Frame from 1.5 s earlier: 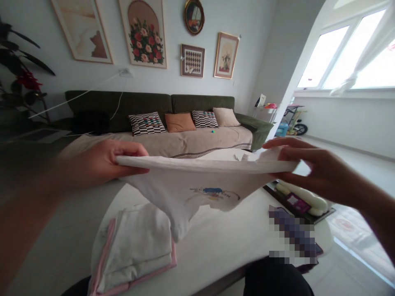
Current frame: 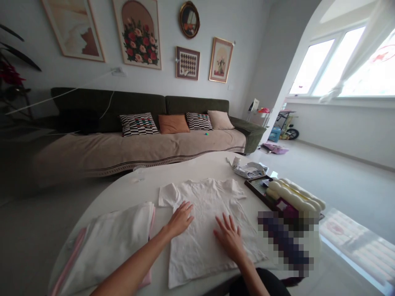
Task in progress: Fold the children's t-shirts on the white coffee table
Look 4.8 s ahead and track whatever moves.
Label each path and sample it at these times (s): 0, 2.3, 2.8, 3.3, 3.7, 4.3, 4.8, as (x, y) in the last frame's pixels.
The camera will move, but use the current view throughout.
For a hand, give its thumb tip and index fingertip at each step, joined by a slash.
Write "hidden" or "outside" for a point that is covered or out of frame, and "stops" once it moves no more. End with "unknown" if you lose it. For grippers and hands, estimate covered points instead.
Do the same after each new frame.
white t-shirt with cartoon print: (209, 226) (215, 221) (214, 220) (214, 220) (209, 220) (201, 226) (196, 231)
left hand: (193, 219)/(193, 209) (177, 189)/(175, 189) (191, 200)/(189, 191) (195, 196)/(196, 189) (236, 202)/(234, 197) (192, 189)/(189, 185) (186, 187)/(186, 188)
right hand: (218, 231)/(218, 219) (211, 267)/(208, 261) (189, 263)/(190, 240) unknown

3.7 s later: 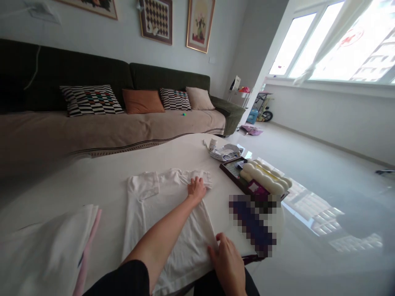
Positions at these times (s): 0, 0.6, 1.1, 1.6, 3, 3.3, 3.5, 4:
white t-shirt with cartoon print: (170, 220) (154, 234) (154, 235) (156, 225) (146, 225) (148, 226) (148, 225) (144, 223)
left hand: (208, 190)/(206, 184) (155, 180)/(153, 176) (150, 179)/(151, 180) (148, 192)/(150, 180) (147, 199)/(151, 193) (144, 192)/(147, 194) (142, 191)/(147, 188) (154, 197)/(157, 192)
right hand: (215, 247)/(215, 242) (190, 279)/(173, 263) (202, 270)/(185, 263) (181, 182)/(179, 182) (168, 179)/(168, 175) unknown

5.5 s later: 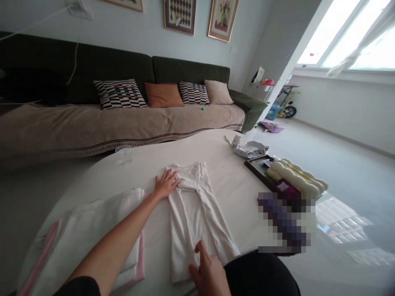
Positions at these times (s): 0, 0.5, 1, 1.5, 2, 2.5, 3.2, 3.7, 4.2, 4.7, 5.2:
white t-shirt with cartoon print: (196, 218) (193, 217) (193, 217) (194, 217) (194, 218) (192, 213) (192, 213) (193, 230) (191, 209) (187, 211) (187, 211)
left hand: (178, 180)/(177, 172) (181, 176)/(183, 179) (182, 175)/(179, 176) (179, 169)/(176, 169) (194, 183)/(196, 176) (204, 235)/(198, 206) outside/(188, 279) outside (175, 189)/(173, 188) (181, 194)/(179, 181) (190, 209)/(185, 193)
right hand: (198, 259)/(196, 250) (217, 244)/(214, 249) (217, 245)/(213, 248) (216, 245)/(212, 247) (213, 236)/(208, 236) (200, 213)/(200, 197) (231, 280)/(207, 260) (240, 286)/(214, 278) (200, 187)/(202, 183) (193, 192)/(194, 180) (188, 203)/(190, 189)

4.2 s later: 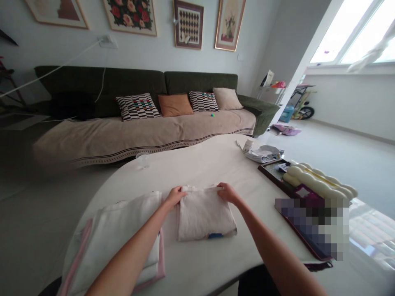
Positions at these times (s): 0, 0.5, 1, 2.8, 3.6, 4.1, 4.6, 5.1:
white t-shirt with cartoon print: (205, 214) (202, 215) (202, 215) (222, 228) (216, 224) (218, 208) (225, 185) (231, 166)
left hand: (190, 192)/(188, 192) (196, 197)/(194, 185) (205, 212)/(200, 197) (227, 241)/(225, 227) (190, 203)/(189, 198) (194, 189)/(193, 183) (188, 187)/(189, 181) (188, 187)/(189, 181)
right hand: (214, 191)/(215, 188) (207, 196)/(208, 184) (203, 207)/(204, 193) unknown

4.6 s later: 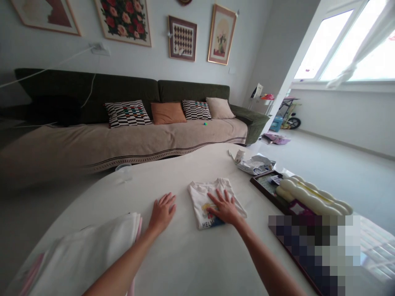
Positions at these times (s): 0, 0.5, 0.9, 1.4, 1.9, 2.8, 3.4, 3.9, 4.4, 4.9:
white t-shirt with cartoon print: (216, 202) (223, 179) (227, 176) stops
white jersey with navy number 7: (86, 255) (86, 255) (86, 255) (86, 255) (105, 284) (191, 228) (193, 236) (201, 245) stops
left hand: (174, 206)/(176, 198) (174, 206)/(176, 198) (175, 207)/(177, 198) (104, 224)/(113, 214) outside (139, 294)/(154, 287) (179, 244)/(180, 223) (188, 263)/(187, 237) (192, 254)/(185, 228) (165, 217)/(157, 203)
right hand: (207, 210)/(209, 196) (215, 188)/(217, 179) (211, 186)/(215, 177) (135, 227)/(135, 216) outside (269, 272)/(262, 269) (238, 239)/(242, 238) (221, 200)/(224, 197) (212, 213)/(212, 201) (205, 224)/(208, 209)

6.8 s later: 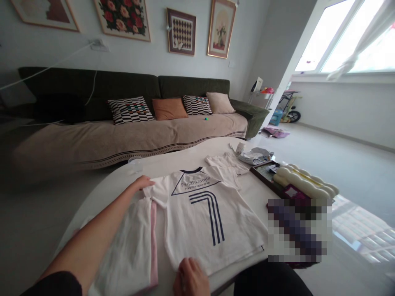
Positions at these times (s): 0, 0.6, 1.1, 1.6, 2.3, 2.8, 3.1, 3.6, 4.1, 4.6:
white jersey with navy number 7: (207, 218) (208, 220) (215, 218) (213, 221) (213, 221) (215, 222) (208, 225) (203, 226) (203, 222) (203, 222)
left hand: (156, 182)/(153, 184) (163, 172)/(162, 173) (190, 169)/(190, 168) (193, 195)/(190, 182) (206, 192)/(204, 181) (235, 183)/(234, 181) (205, 175)/(205, 176) (194, 188)/(194, 179) (216, 187)/(209, 176) (214, 189)/(206, 175)
right hand: (187, 272)/(182, 273) (198, 261)/(196, 266) unknown

